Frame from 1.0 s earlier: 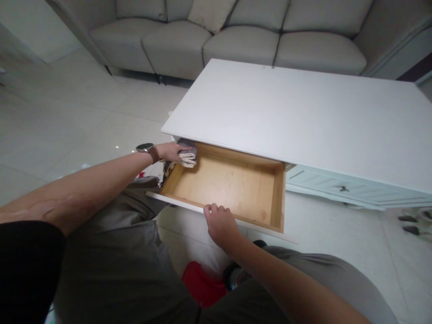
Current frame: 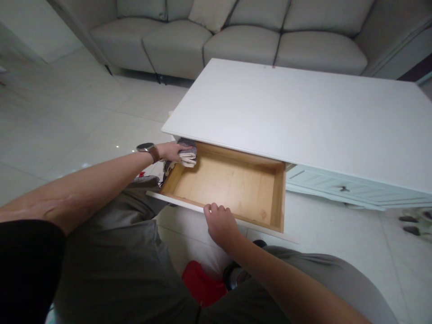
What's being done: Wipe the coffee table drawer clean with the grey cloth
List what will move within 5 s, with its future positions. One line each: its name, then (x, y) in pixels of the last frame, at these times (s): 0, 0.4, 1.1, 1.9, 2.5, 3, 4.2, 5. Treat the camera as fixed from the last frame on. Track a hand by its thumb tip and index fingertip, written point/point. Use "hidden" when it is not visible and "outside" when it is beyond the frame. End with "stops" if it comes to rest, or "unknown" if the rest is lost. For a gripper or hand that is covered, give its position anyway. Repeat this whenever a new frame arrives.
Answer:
grey patterned cloth: (188, 154) (188, 154) (188, 154) (188, 154) (188, 154) hidden (190, 189) (274, 210)
right hand: (212, 216)/(209, 208) (211, 216)/(209, 209) (212, 216)/(209, 209) (212, 216)/(209, 209) (211, 215)/(209, 208) (212, 216)/(209, 209) (209, 191)/(202, 185) (280, 212)/(286, 202)

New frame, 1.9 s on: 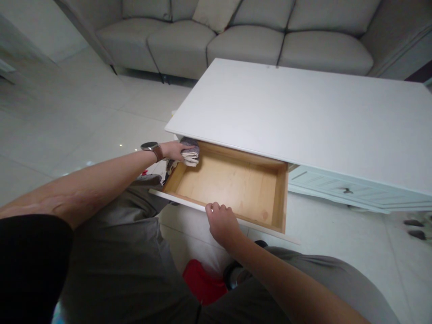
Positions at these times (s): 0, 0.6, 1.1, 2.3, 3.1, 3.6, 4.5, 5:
grey patterned cloth: (191, 153) (191, 153) hidden (193, 187) (276, 210) (244, 183) (224, 167) (275, 175)
right hand: (213, 215)/(211, 208) (213, 214)/(211, 207) (214, 215)/(211, 208) (212, 190)/(204, 184) (282, 212)/(288, 202) unknown

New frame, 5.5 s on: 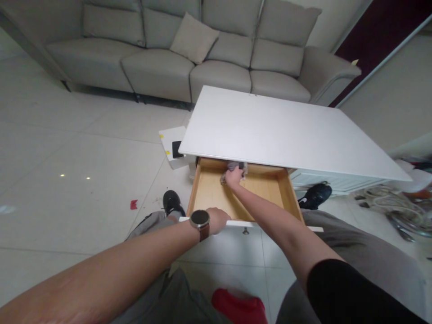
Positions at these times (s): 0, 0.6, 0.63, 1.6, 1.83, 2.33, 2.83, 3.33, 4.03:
grey patterned cloth: (234, 170) (251, 179) (257, 181) (283, 205) (297, 206) (283, 216) (205, 209) (243, 179) (233, 183)
right hand: (230, 172)/(235, 163) (253, 183)/(247, 182) (258, 184)/(253, 183) (288, 211)/(285, 207) (301, 205)/(296, 205) (283, 217)/(281, 217) (207, 209)/(203, 209) (251, 192)/(244, 181) (232, 194)/(228, 179)

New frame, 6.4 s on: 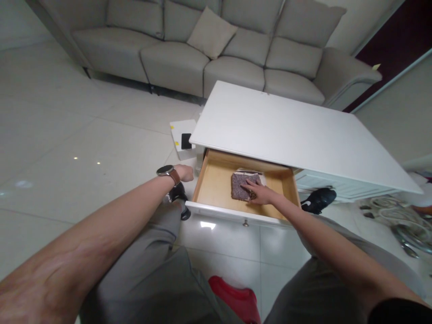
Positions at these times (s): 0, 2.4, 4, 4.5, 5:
grey patterned cloth: (244, 185) (218, 191) (271, 173) (214, 166) (267, 181)
left hand: (191, 179)/(190, 179) (196, 192)/(196, 187) unknown
right hand: (249, 204)/(242, 185) (214, 203)/(210, 192) (267, 171)/(278, 169) (213, 166)/(213, 155) (266, 183)/(261, 180)

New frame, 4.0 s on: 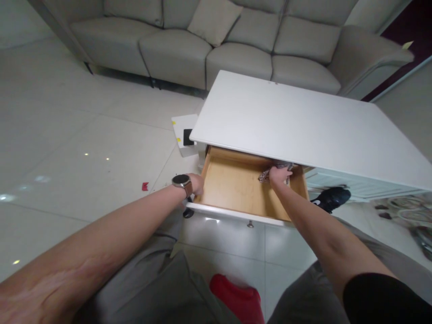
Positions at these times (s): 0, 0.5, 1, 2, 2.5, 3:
grey patterned cloth: (277, 171) (216, 164) (274, 180) (290, 195) (289, 187) (246, 175)
right hand: (274, 169)/(285, 167) (215, 164)/(216, 152) (273, 182)/(266, 178) (294, 202)/(291, 198) (296, 195)/(286, 182) (241, 188)/(239, 172)

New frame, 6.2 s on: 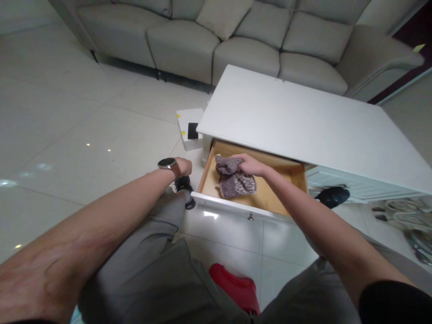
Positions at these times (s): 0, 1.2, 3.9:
grey patterned cloth: (234, 176) (247, 169) (262, 182)
right hand: (237, 170)/(224, 165) (246, 178)/(242, 166) (264, 200)/(258, 179)

